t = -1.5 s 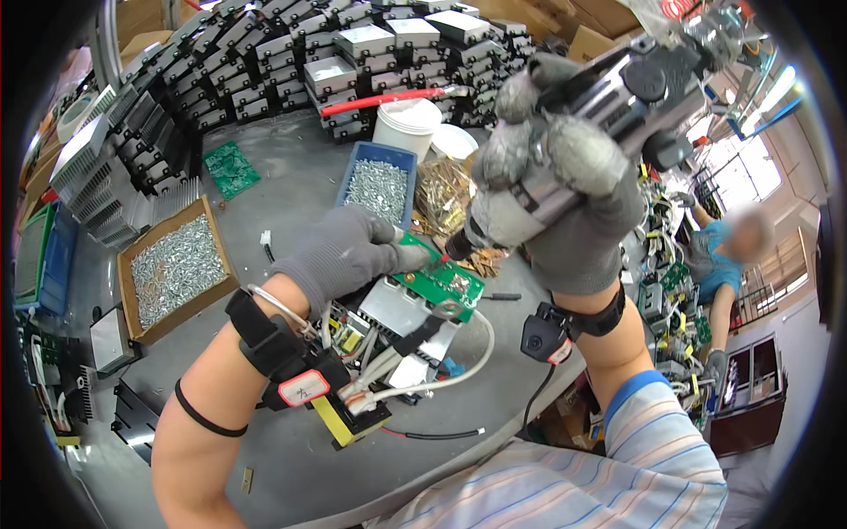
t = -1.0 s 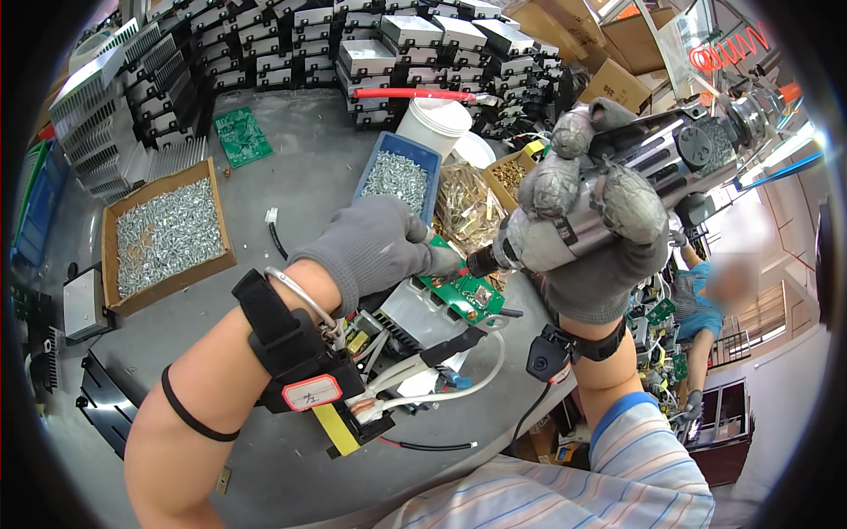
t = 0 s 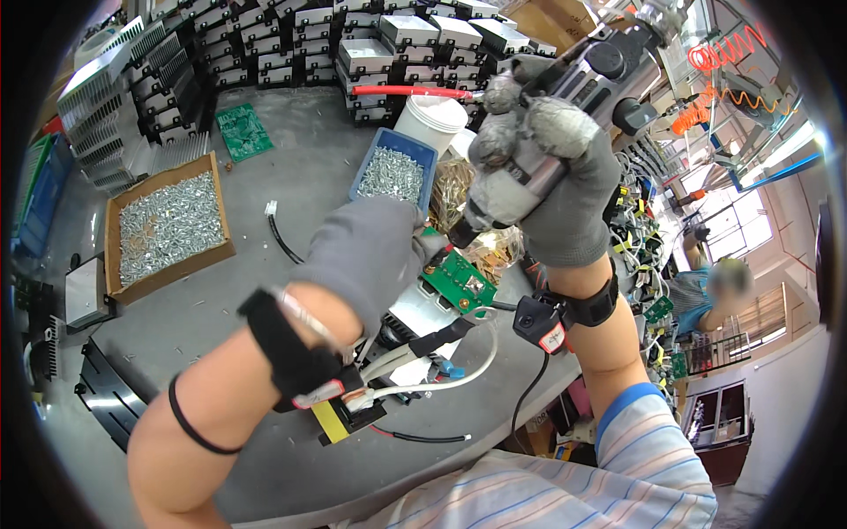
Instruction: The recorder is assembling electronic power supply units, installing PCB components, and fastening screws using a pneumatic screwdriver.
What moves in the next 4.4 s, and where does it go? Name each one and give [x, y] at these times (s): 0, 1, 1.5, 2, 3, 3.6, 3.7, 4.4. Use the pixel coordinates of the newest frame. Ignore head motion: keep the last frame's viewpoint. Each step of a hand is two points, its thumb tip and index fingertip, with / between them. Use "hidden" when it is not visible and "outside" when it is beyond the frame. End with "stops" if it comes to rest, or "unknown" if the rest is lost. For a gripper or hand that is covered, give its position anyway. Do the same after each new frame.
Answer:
silver pneumatic screwdriver: [556, 126] [581, 163] [567, 142] [537, 111] [552, 133] [575, 161] [573, 160] [655, 249]
power supply unit with green top board: [417, 324] [386, 340] [386, 340] [386, 340] [410, 355] [414, 354] stops
bare green circuit board: [244, 132] [244, 132] [259, 146] [199, 198] [370, 321] [366, 318] [366, 319] [353, 305]
left hand: [436, 258]/[406, 252] [224, 433]/[187, 388] [268, 129]/[235, 106] [208, 124]/[190, 50] [399, 313]/[336, 242] [401, 311]/[344, 241] [399, 310]/[345, 238] [392, 306]/[333, 246]
right hand: [545, 116]/[525, 69] [487, 178]/[482, 135] [477, 186]/[482, 139] [465, 177]/[481, 136] [508, 162]/[523, 128] [532, 207]/[550, 164] [534, 203]/[549, 161] [609, 302]/[603, 254]

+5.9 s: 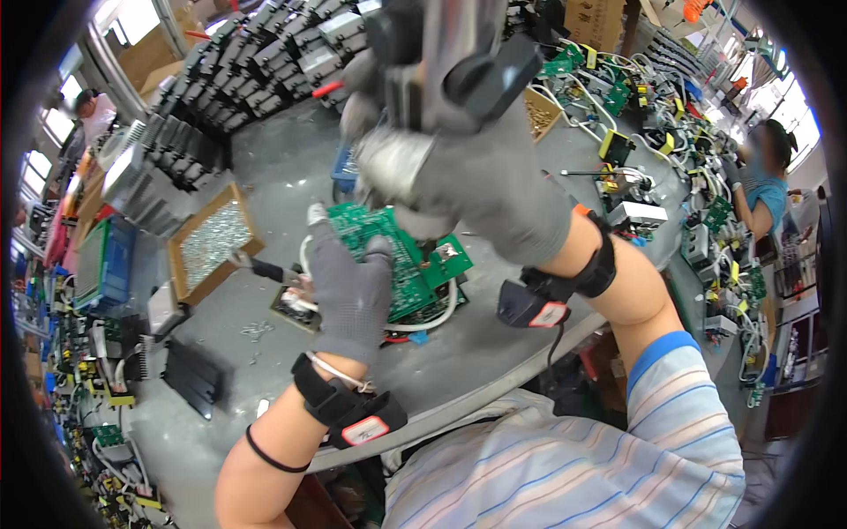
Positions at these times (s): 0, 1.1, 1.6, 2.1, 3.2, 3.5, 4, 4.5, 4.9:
silver pneumatic screwdriver: [443, 86] hidden [538, 37] [567, 35] stops
power supply unit with green top board: [394, 284] [129, 398] [120, 380] hidden hidden hidden hidden [122, 404] [122, 404]
bare green circuit board: [377, 258] [280, 137] stops
power supply board with wired yellow transformer: hidden hidden hidden hidden [635, 96] [660, 63] [723, 76] [359, 356] [348, 346]
left hand: [372, 243]/[314, 204] [66, 425]/[74, 425] [150, 490]/[144, 493] [230, 310]/[226, 257] [226, 191]/[215, 167] [235, 191]/[238, 159] outside [248, 284]/[291, 265] [266, 308]/[283, 291]
right hand: [384, 146]/[401, 115] [564, 98]/[561, 81] [534, 89]/[543, 52] [615, 193]/[618, 166] [645, 95]/[650, 96] [683, 57]/[675, 58] unknown

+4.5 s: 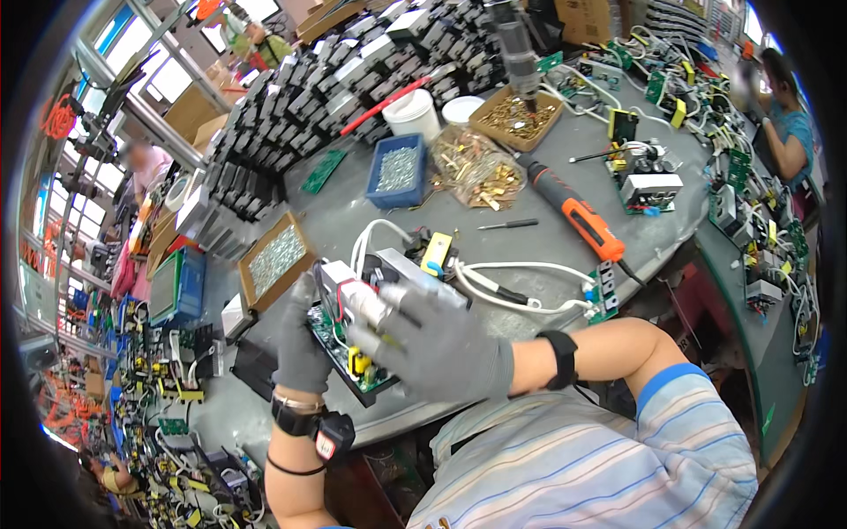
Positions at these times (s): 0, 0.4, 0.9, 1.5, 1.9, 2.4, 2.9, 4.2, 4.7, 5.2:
power supply board with wired yellow transformer: [377, 324] [388, 333] [424, 266] [418, 261] [445, 281] [449, 279] [431, 297] [436, 288] stops
aluminium heat sink with black sheet: hidden hidden hidden hidden hidden hidden hidden hidden [348, 75] [269, 59]
orange and black electric screwdriver: [576, 212] [576, 212] [576, 212] [576, 212] [576, 212] [576, 212] [576, 212] [576, 212] [576, 212] [586, 198]
left hand: [297, 276]/[330, 262] [321, 306]/[335, 293] [368, 232]/[373, 213] [295, 212]/[309, 192] [314, 245]/[316, 221] [433, 247]/[435, 226] [406, 277]/[400, 275] [332, 122]/[317, 111] [351, 88]/[333, 63] [295, 74]/[265, 50]
right hand: [401, 369]/[357, 324] [524, 284]/[511, 267] [611, 69]/[583, 19] [368, 237]/[326, 189] [468, 301]/[446, 222] [463, 242]/[462, 232] [468, 300]/[426, 224] [479, 309]/[426, 271] [599, 208]/[607, 179] [590, 222]/[584, 202]

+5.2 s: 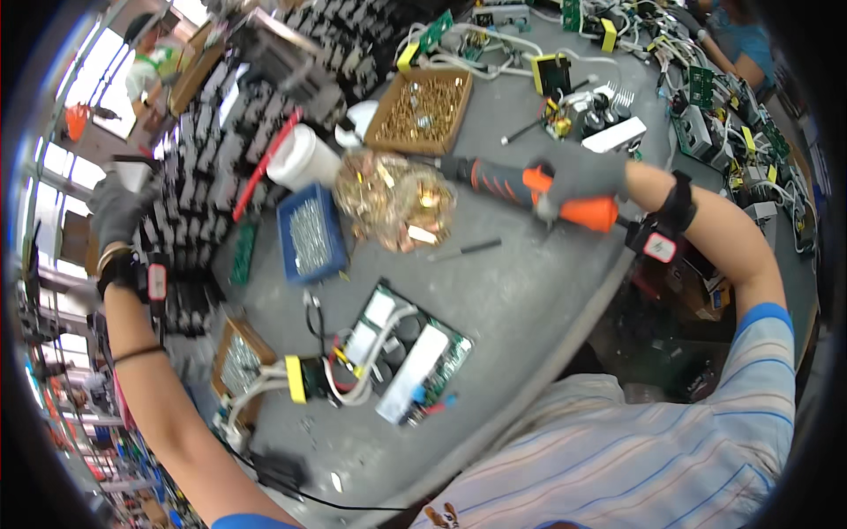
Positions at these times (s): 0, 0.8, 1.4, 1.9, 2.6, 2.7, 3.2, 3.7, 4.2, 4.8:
aluminium heat sink with black sheet: [130, 179] [399, 338] [387, 343] [387, 343] [387, 343] [387, 343] [387, 343] [387, 343] [391, 344] [377, 348]
orange and black electric screwdriver: [536, 189] [559, 370] [549, 415] [501, 461] [533, 468] [530, 470] [568, 450] [593, 396] [593, 409] [570, 423]
small silver screw: hidden hidden hidden [340, 440] [360, 463] [363, 460] [419, 417] [462, 290] [473, 317] [456, 354]
left hand: [158, 183]/[123, 170] [432, 357]/[354, 305] [303, 444]/[295, 438] [320, 452]/[313, 444] [353, 458]/[348, 452] [355, 467]/[349, 454] [418, 429]/[382, 394] [452, 413]/[435, 402] [423, 383]/[349, 308] [403, 382]/[341, 316]
right hand: [549, 220]/[534, 190] [601, 393]/[538, 366] [605, 445]/[544, 421] [551, 480]/[483, 449] [585, 483]/[501, 464] [586, 493]/[504, 459] [613, 479]/[544, 435] [632, 441]/[569, 382] [628, 448]/[563, 399] [608, 457]/[540, 421]

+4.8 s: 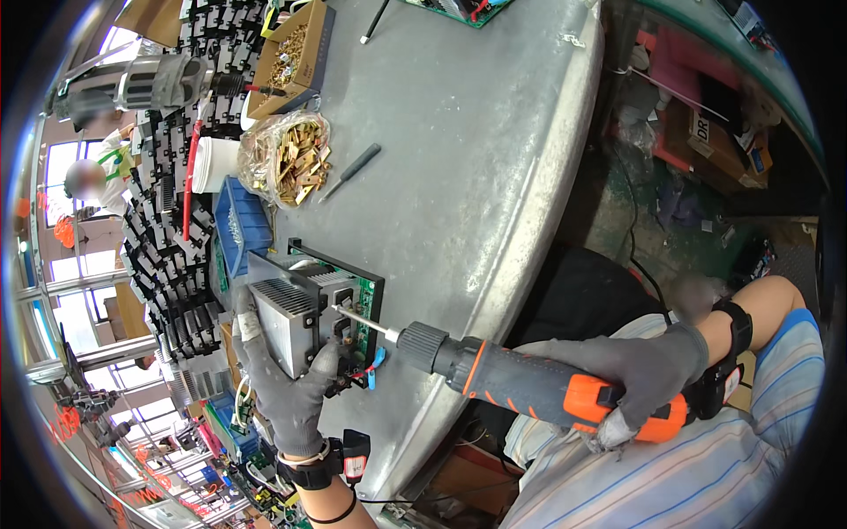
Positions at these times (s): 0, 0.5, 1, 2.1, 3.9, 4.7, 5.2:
orange and black electric screwdriver: [536, 386] [529, 383] [524, 385] [524, 393] [528, 385] [482, 447] [491, 461]
small silver screw: hidden hidden hidden hidden [308, 397] [315, 429] [327, 443]
left hand: [331, 347]/[246, 295] [333, 345]/[245, 294] [341, 345]/[248, 296] [338, 343]/[249, 295] [305, 397]/[300, 393] [292, 437]/[317, 423] [316, 448]/[313, 436]
right hand: [607, 440]/[508, 378] [591, 437]/[495, 376] [592, 457]/[499, 378] [593, 458]/[503, 399] [573, 458]/[496, 383] [551, 487]/[462, 431] [564, 498]/[476, 462]

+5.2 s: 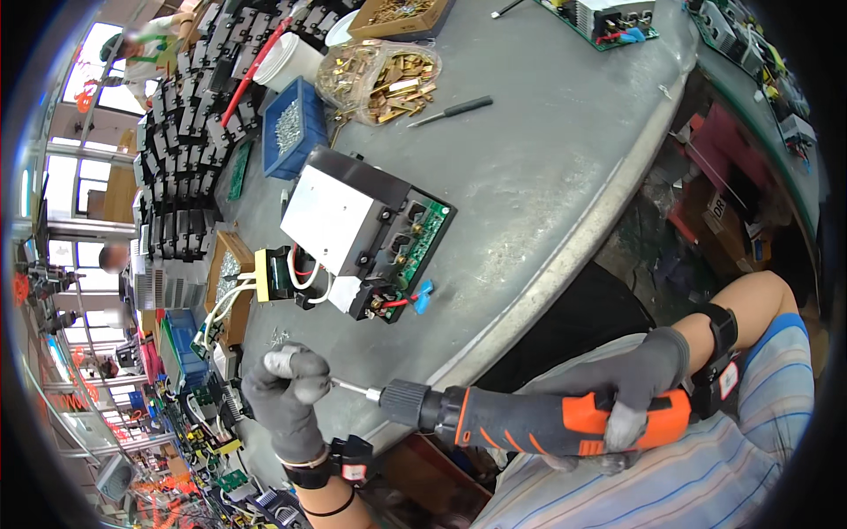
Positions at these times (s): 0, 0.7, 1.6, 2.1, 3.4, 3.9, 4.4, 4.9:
power supply board with wired yellow transformer: [386, 254] [386, 254] [386, 254] [386, 254] [383, 234] [380, 227] [380, 248] [381, 255]
aluminium heat sink with black sheet: [333, 218] [333, 218] [341, 220] [343, 213] [356, 194] [386, 199] [400, 224] [397, 222]
orange and black electric screwdriver: [529, 422] [554, 378] [535, 398] [597, 365] [528, 21] stops
small silver screw: [331, 381] [384, 274] [377, 274] hidden hidden hidden hidden hidden
left hand: [322, 383]/[310, 370] [379, 330]/[255, 208] [379, 315]/[306, 185] [360, 303]/[279, 197] [318, 249]/[307, 247] [328, 212]/[326, 203] [308, 259]/[308, 249] [268, 340]/[238, 315]
right hand: [610, 456]/[500, 428] [613, 438]/[530, 379] [594, 462]/[528, 417] [650, 437]/[583, 376] [335, 219]/[312, 162] [350, 207]/[333, 129] [379, 249]/[344, 165] [353, 116]/[347, 102]

